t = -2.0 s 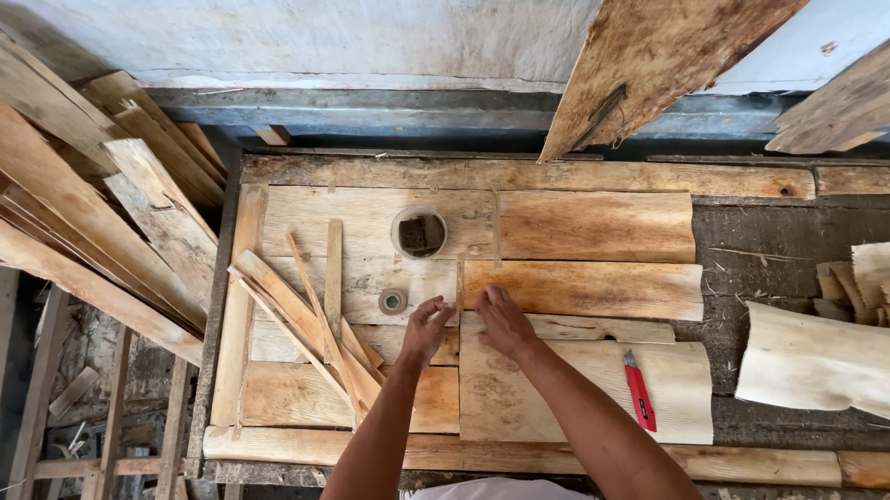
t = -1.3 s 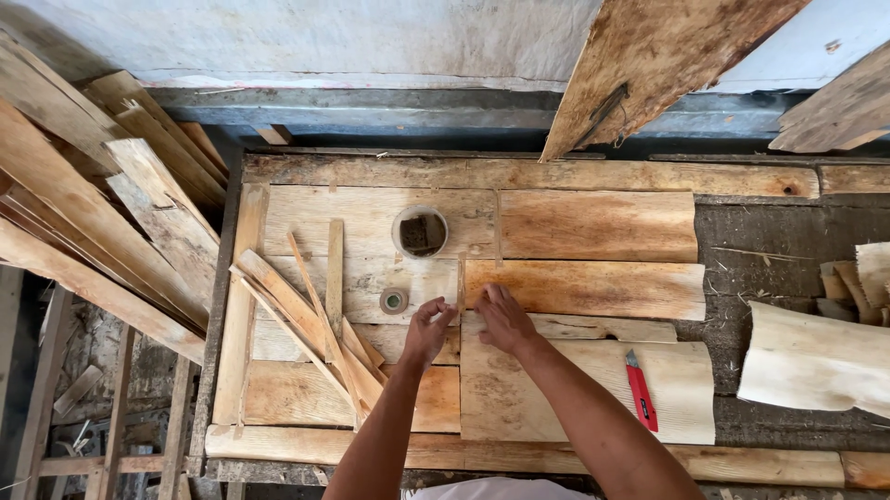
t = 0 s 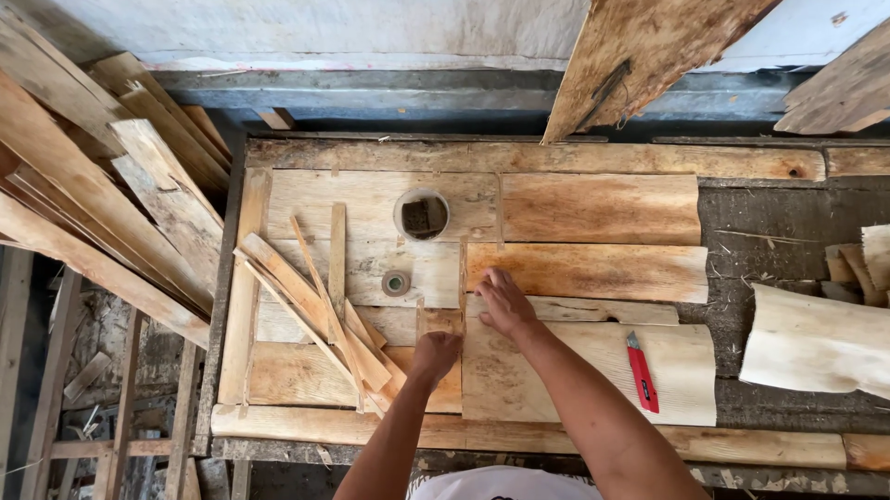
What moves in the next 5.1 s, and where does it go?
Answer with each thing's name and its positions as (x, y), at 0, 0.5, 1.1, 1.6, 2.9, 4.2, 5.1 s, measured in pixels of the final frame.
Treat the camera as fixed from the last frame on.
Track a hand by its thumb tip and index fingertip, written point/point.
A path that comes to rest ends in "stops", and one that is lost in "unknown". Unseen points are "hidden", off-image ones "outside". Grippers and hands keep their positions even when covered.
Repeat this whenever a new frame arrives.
left hand: (460, 337)/(458, 354) (468, 343)/(450, 358) (442, 323)/(461, 289) (435, 326)/(465, 301) (438, 325)/(459, 299) (448, 316)/(461, 297) (450, 311)/(446, 306)
right hand: (481, 318)/(480, 294) (483, 317)/(481, 294) (481, 317)/(480, 294) (484, 315)/(481, 292) (463, 284)/(480, 275) (470, 305)/(480, 306) (465, 312)/(485, 305)

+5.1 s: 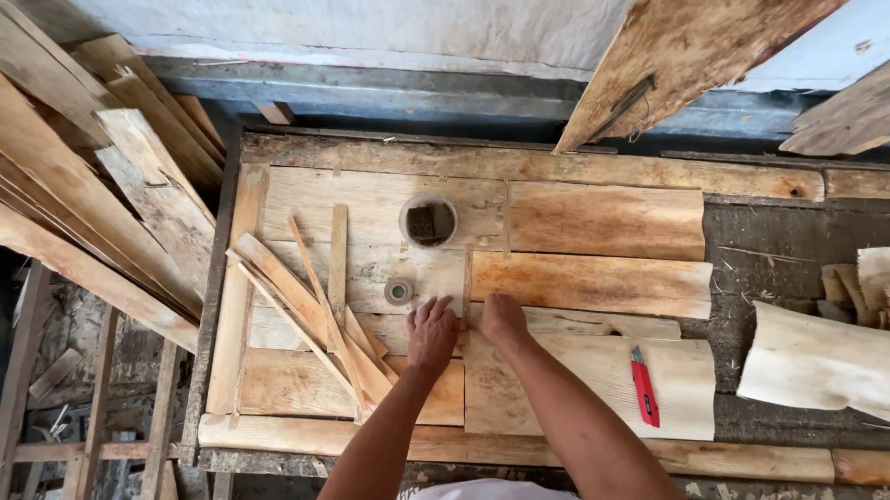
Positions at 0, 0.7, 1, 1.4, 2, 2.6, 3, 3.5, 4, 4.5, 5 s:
left hand: (456, 324)/(451, 318) (460, 342)/(452, 353) (463, 343)/(461, 350) (465, 345)/(463, 357) (476, 348)/(469, 351) (475, 347)/(469, 352) (479, 350)/(472, 349) (501, 361)/(495, 358) (468, 338)/(446, 336) (475, 330)/(461, 332) (487, 344)/(478, 328)

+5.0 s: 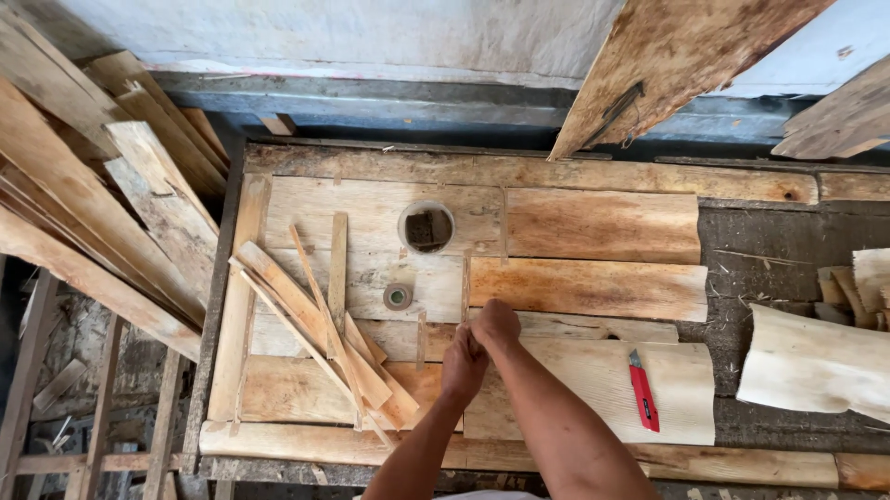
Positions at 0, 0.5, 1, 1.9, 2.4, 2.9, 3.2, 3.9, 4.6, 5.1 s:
short piece of brown paper tape: hidden (424, 340) (424, 342) (470, 355) (470, 303) (438, 228) (436, 218) (435, 214) (437, 216) (504, 227)
left hand: (484, 347)/(474, 332) (440, 339)/(426, 339) (444, 341)/(426, 330) (463, 357)/(458, 354) (452, 328)/(453, 323) (431, 264)/(429, 252) (430, 249)/(435, 220) (439, 245)/(433, 213) (440, 243)/(431, 225) (483, 285)/(481, 271)
right hand: (464, 326)/(489, 317) (462, 331)/(491, 327) (480, 319)/(487, 325) (477, 351)/(480, 353) (473, 300)/(475, 304) (443, 221)/(445, 225) (440, 216)/(443, 222) (443, 223)/(441, 208) (444, 216)/(443, 210) (509, 221)/(513, 223)

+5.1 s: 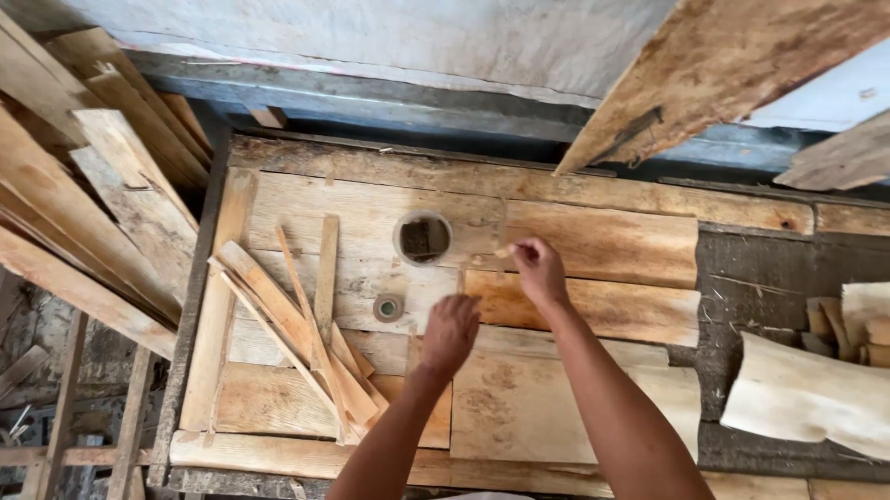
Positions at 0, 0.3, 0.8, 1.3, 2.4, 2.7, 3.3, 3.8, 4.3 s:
short piece of brown paper tape: (505, 251) (570, 303) (546, 356) (545, 355) (543, 323) (544, 320) (538, 323) (537, 329) (536, 332)
left hand: (480, 313)/(478, 297) (521, 373)/(529, 344) (526, 385)/(530, 348) (523, 384)/(531, 351) (526, 370)/(530, 356) (518, 362)/(530, 356) (519, 338)/(519, 330) stops
right hand: (511, 246)/(514, 248) (578, 298)/(581, 300) (552, 354)/(555, 356) (552, 351)/(554, 352) (549, 315)/(552, 315) (548, 313)/(552, 313) (545, 314)/(549, 317) (539, 323)/(546, 320) (537, 324)/(544, 321)

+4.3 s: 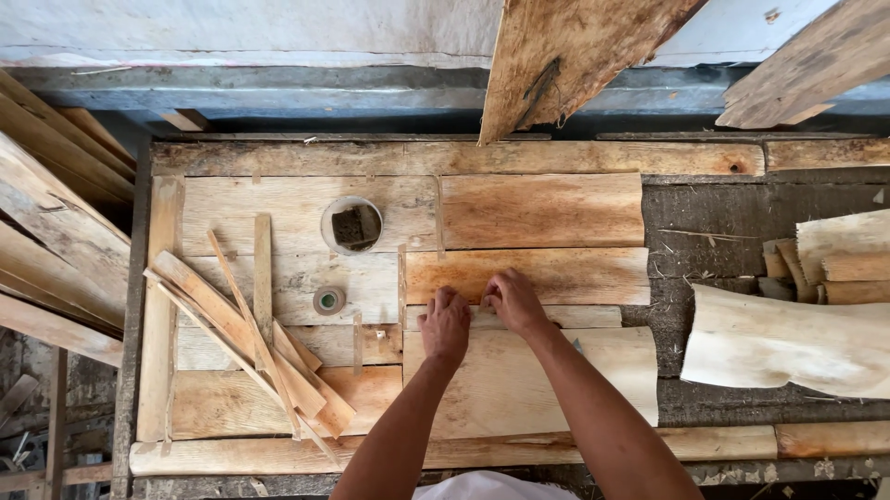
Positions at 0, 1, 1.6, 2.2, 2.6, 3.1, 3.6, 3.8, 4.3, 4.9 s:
left hand: (467, 310)/(464, 304) (469, 311)/(467, 307) (469, 313)/(467, 308) (468, 313)/(465, 305) (466, 313)/(462, 305) (465, 314)/(464, 304) (456, 337)/(477, 300) stops

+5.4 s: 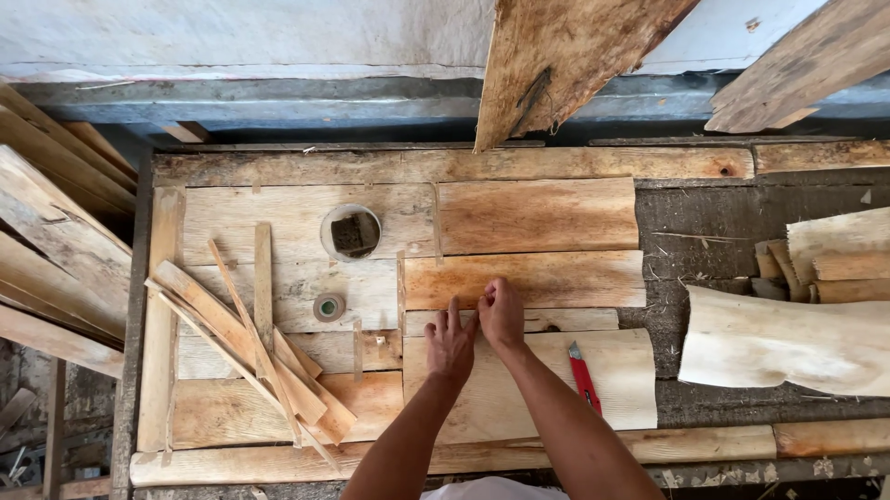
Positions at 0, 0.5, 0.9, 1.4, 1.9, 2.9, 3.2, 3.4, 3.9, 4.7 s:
short piece of brown paper tape: hidden (507, 289) (509, 289) (500, 299) (489, 315) (481, 320) (469, 323) (459, 327) (502, 315) (481, 317)
left hand: (463, 341)/(477, 305) (458, 342)/(481, 303) (461, 339)/(477, 300) (458, 342)/(481, 307) (485, 316)/(479, 314) (478, 325)/(472, 327) (465, 328)/(460, 330) (452, 330)/(444, 324) (451, 375)/(462, 342) (459, 359)/(465, 332)
right hand: (482, 296)/(489, 291) (512, 280)/(520, 278) (518, 283)/(519, 280) (513, 292)/(511, 289) (504, 306)/(498, 302) (492, 313)/(490, 319) (476, 322)/(481, 325) (469, 324)/(474, 327) (510, 313)/(514, 313) (484, 327)/(489, 327)

